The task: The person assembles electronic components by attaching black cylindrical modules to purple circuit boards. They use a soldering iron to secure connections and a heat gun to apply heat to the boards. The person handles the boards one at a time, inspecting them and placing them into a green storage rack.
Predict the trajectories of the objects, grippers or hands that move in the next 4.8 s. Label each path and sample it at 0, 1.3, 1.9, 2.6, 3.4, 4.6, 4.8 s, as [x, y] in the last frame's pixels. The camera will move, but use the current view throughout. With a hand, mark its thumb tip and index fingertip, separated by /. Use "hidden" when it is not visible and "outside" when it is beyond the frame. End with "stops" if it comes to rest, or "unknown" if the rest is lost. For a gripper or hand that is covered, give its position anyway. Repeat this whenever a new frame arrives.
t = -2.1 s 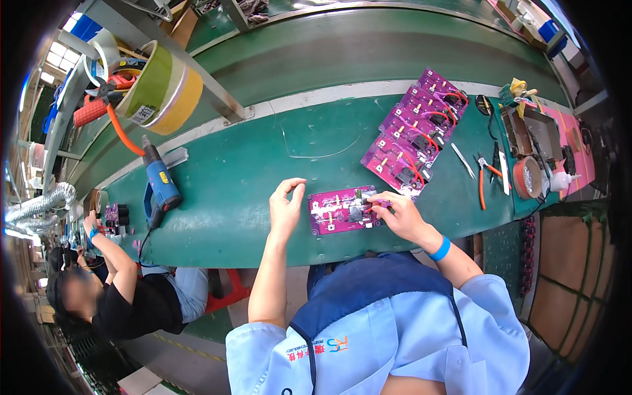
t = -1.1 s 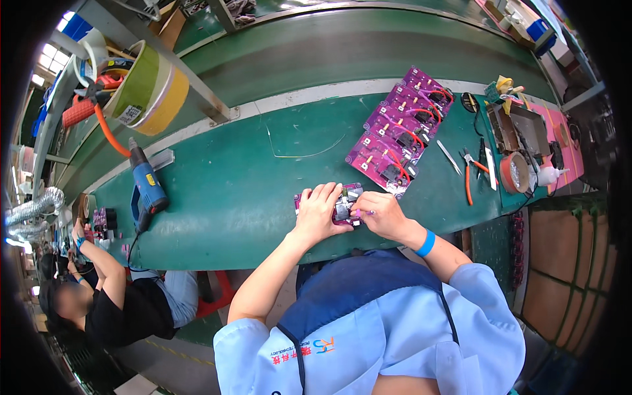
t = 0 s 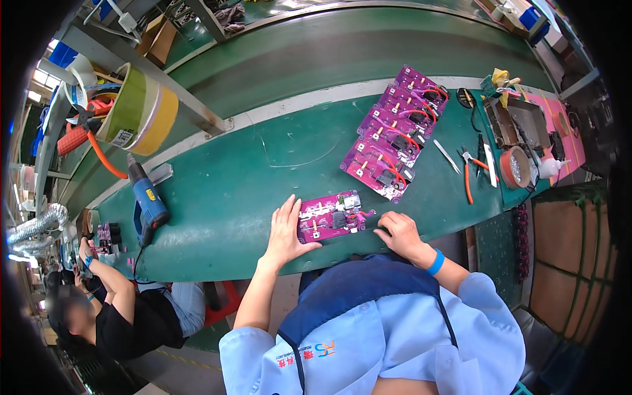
purple circuit board with black capacitors: [331, 216] [324, 231] [327, 236] [321, 226] [310, 225] [322, 217] [327, 219]
left hand: [317, 244]/[300, 201] [309, 254]/[299, 216] [290, 218]/[303, 217] [291, 196]/[311, 224] [276, 218]/[293, 178] [298, 209]/[304, 191] [310, 208]/[310, 195]
right hand: [378, 231]/[383, 227] [330, 226]/[326, 214] [336, 214]/[331, 229] [337, 210]/[320, 234] [327, 221]/[333, 215] [340, 204]/[329, 214] [344, 204]/[328, 223]

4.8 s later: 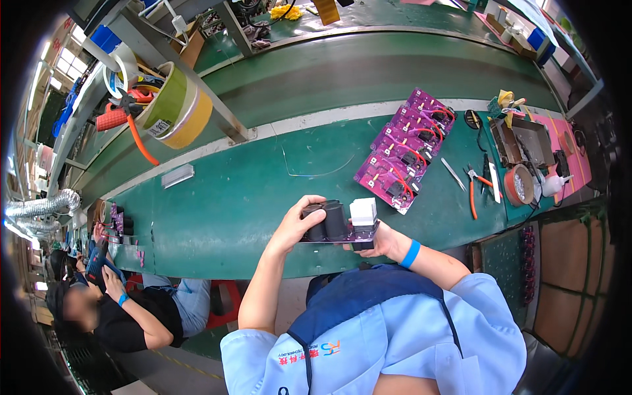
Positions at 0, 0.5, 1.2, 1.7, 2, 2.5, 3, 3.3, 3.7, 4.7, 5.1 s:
purple circuit board with black capacitors: [339, 224] [352, 234] [323, 205] [333, 209] [332, 206] [331, 210] [319, 226] [326, 236] [325, 229] [326, 218] [328, 231]
left hand: [325, 211]/[325, 201] [342, 265]/[346, 208] [287, 228]/[306, 217] [298, 217]/[320, 215] [299, 211]/[323, 213] [300, 222]/[323, 216] [266, 213]/[305, 210] [285, 215]/[318, 222] [291, 222]/[311, 220] [290, 216]/[308, 209] [306, 237]/[315, 219]
right hand: [355, 213]/[340, 229] [356, 217]/[341, 231] [336, 213]/[333, 209] [332, 227]/[334, 208] [332, 222]/[336, 208] [335, 224]/[334, 212] [336, 220]/[333, 207] [333, 227]/[329, 213] [341, 197]/[334, 168] [363, 217]/[350, 214] [389, 258]/[392, 256]

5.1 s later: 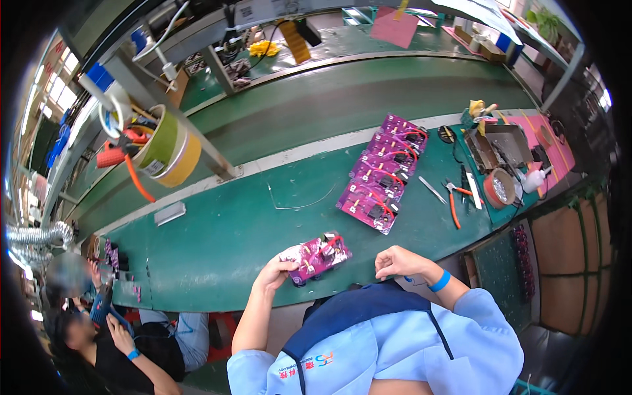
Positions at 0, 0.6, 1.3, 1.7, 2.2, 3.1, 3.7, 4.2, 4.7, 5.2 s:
purple circuit board with black capacitors: [318, 258] [317, 254] [318, 252] [338, 240] [341, 225] [305, 314] [466, 295] [538, 266] [527, 269] [517, 279]
purple circuit board with red wires: [368, 206] [368, 206] [368, 206] [373, 214] [374, 212] [335, 298] [421, 309] [546, 286] [531, 285] [522, 290]
purple circuit board with red wires: [379, 178] [379, 178] [379, 178] [379, 178] [380, 179] [349, 260] [432, 282] [543, 283] [524, 297] [514, 298]
purple circuit board with red wires: [392, 154] [392, 154] [392, 154] [388, 158] [388, 156] [388, 170] [512, 278] [516, 319] [507, 330] [513, 321]
purple circuit board with red wires: [405, 133] [405, 133] [402, 132] [403, 132] [400, 133] [410, 189] [512, 308] [519, 331] [509, 338] [520, 330]
left hand: [297, 265]/[304, 247] [272, 255]/[271, 254] [317, 228]/[321, 231] [371, 193]/[356, 200] [369, 175]/[371, 182] [302, 253]/[312, 258] [389, 277]/[382, 274] [545, 262]/[539, 266] [525, 289]/[520, 286] [514, 294]/[511, 292]
right hand: [378, 276]/[381, 275] [414, 265]/[417, 265] [410, 141]/[410, 121] [390, 162]/[392, 152] [386, 157]/[390, 155] [395, 140]/[392, 158] [543, 271]/[527, 280] [532, 324]/[527, 321] [521, 333]/[514, 334] [525, 320]/[521, 322]

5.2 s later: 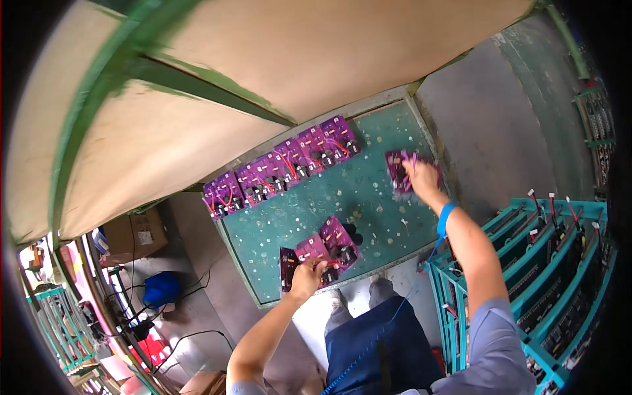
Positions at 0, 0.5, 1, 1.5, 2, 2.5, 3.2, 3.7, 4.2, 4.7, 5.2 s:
purple circuit board with black capacitors: [289, 270] [308, 228] [314, 238] [312, 247] [326, 248] [326, 248] [326, 248] [326, 248] [314, 252] stops
purple circuit board with red wires: [315, 256] [329, 220] [333, 227] [338, 229] stops
purple circuit board with red wires: [339, 242] [349, 205] [368, 215] stops
purple circuit board with red wires: [399, 171] [375, 127] [379, 129] [364, 135] [365, 131] [362, 124] stops
purple circuit board with red wires: [425, 171] [399, 120] [405, 123] [387, 120] [391, 122] [388, 119] stops
left hand: [325, 261]/[322, 262] [338, 228]/[334, 230] [355, 244]/[351, 242] [338, 252]/[331, 245] [373, 176]/[369, 150] [371, 143]/[369, 128] [368, 165]/[368, 141] [289, 291]/[277, 274] [309, 256]/[287, 252] [311, 252]/[292, 248] [312, 251]/[292, 248]
right hand: [404, 163]/[406, 168] [375, 128]/[383, 134] [418, 122]/[422, 123] [398, 119]/[395, 119] [409, 118]/[408, 117] [400, 124]/[401, 120] [368, 122]/[366, 112] [368, 124]/[366, 114] [358, 128]/[354, 119] [342, 144]/[344, 130] [339, 140]/[340, 127]

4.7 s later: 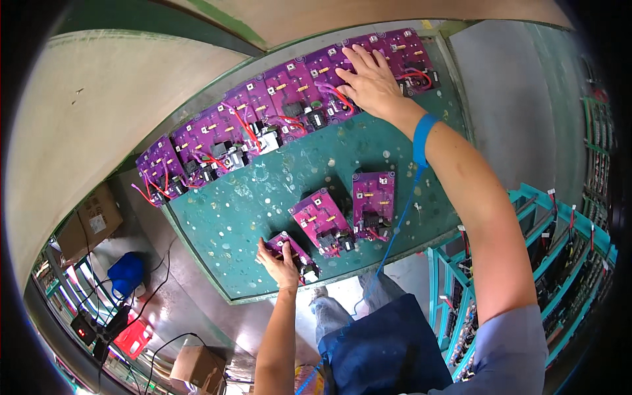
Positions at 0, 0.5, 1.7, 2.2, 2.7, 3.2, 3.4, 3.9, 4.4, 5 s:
purple circuit board with black capacitors: [292, 257] [293, 257] [290, 250] [292, 236] [289, 228] [287, 231] [288, 232] [357, 212] [424, 121] [432, 124]
purple circuit board with red wires: [323, 222] [323, 222] [323, 222] [323, 222] [323, 222] [323, 222] [325, 222] [392, 187] [457, 112] [465, 115]
purple circuit board with red wires: [373, 204] [373, 204] [372, 204] [409, 177] [447, 63] [448, 61] [448, 61] [448, 61] [448, 61] [439, 51]
left hand: [287, 243]/[260, 238] [288, 243]/[261, 238] [272, 234]/[256, 234] [297, 243]/[263, 233] [310, 240]/[271, 233] [299, 239]/[275, 232] [300, 239]/[283, 227] [358, 216]/[346, 204] [434, 126]/[411, 112] [425, 157]/[395, 141]
right hand: [339, 89]/[341, 68] [334, 83]/[336, 63] [359, 243]/[391, 209] [405, 179]/[422, 162] [441, 65]/[460, 48] [408, 175]/[407, 166] [336, 259]/[349, 220] [391, 199]/[406, 179] [461, 113]/[468, 102] [440, 69]/[452, 72]

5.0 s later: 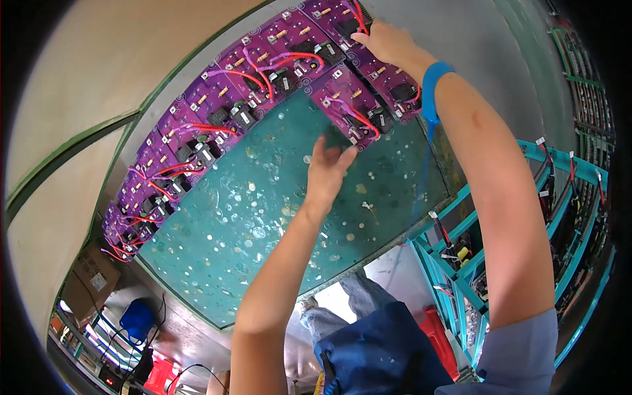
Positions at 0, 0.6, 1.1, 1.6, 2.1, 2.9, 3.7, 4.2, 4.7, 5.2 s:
purple circuit board with red wires: [391, 81] [391, 81] [391, 81] [391, 81] [391, 77] [385, 83] [388, 203] hidden hidden hidden
left hand: [354, 149]/[323, 138] [353, 302]/[350, 292] [366, 345]/[368, 342] [370, 350]/[373, 351] [368, 353]/[367, 352] [378, 350]/[376, 349] [366, 346]/[363, 342] unknown
right hand: [352, 38]/[373, 36] [379, 31]/[400, 17] [452, 101]/[446, 111] [330, 250]/[333, 243] [387, 65]/[376, 44] [390, 57]/[388, 50] [354, 366]/[355, 362] [375, 326]/[372, 316] outside outside

